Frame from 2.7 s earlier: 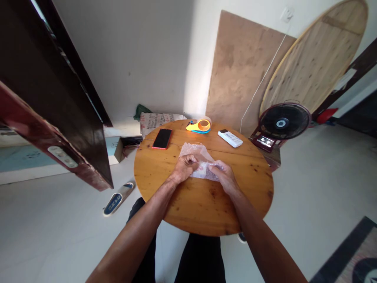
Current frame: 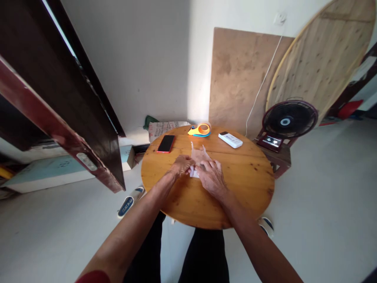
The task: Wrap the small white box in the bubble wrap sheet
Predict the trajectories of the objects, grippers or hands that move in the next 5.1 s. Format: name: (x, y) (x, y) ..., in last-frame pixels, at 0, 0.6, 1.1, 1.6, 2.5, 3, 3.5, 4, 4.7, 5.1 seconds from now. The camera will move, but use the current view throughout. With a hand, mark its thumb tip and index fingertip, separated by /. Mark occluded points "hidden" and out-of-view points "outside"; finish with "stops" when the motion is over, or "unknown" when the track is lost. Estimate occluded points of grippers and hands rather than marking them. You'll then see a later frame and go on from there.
left hand: (193, 164)/(192, 164) (197, 169)/(198, 171) (197, 171)/(200, 169) (197, 171)/(202, 168) (198, 172)/(204, 169) (197, 172)/(200, 160) (196, 166)/(196, 164) (198, 169)/(198, 168) (197, 170)/(202, 159) (196, 170)/(202, 163)
right hand: (200, 173)/(195, 168) (202, 174)/(200, 163) (213, 166)/(212, 165) (212, 168)/(215, 172) (203, 162)/(208, 155) (201, 163)/(205, 155) (202, 168)/(198, 154) (202, 167)/(197, 157) (202, 160)/(202, 162) (205, 157)/(204, 159)

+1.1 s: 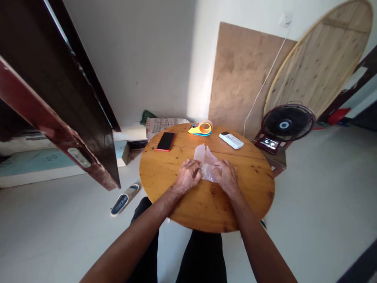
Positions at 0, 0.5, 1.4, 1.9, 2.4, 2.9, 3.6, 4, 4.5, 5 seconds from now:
left hand: (199, 171)/(203, 169) (199, 172)/(205, 169) (200, 173)/(207, 169) (200, 173)/(203, 161) (199, 167)/(199, 164) (200, 169)/(200, 169) (199, 171)/(204, 160) (199, 170)/(204, 164) stops
right hand: (215, 167)/(214, 166) (215, 169)/(216, 173) (206, 162)/(210, 156) (204, 164)/(208, 155) (204, 169)/(201, 154) (205, 168)/(199, 157) (204, 160)/(203, 162) (207, 157)/(206, 159) (204, 156)/(207, 158) (202, 155)/(203, 154)

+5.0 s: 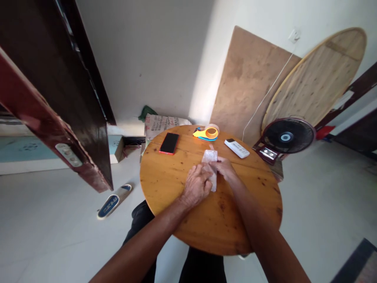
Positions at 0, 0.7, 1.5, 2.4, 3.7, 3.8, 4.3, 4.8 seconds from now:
clear bubble wrap sheet: (210, 168) (211, 166) (210, 176) (209, 185) (211, 182) (211, 183) (210, 184) (210, 186)
left hand: (207, 182)/(213, 175) (206, 181)/(214, 177) (206, 180)/(204, 171) unknown
right hand: (209, 162)/(210, 161) (212, 161)/(211, 159) (214, 177)/(212, 176) (215, 190)/(209, 183) (215, 180)/(211, 173) stops

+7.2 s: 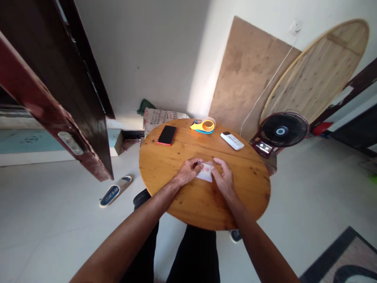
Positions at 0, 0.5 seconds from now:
right hand: (213, 167)/(213, 160) (209, 164)/(205, 166)

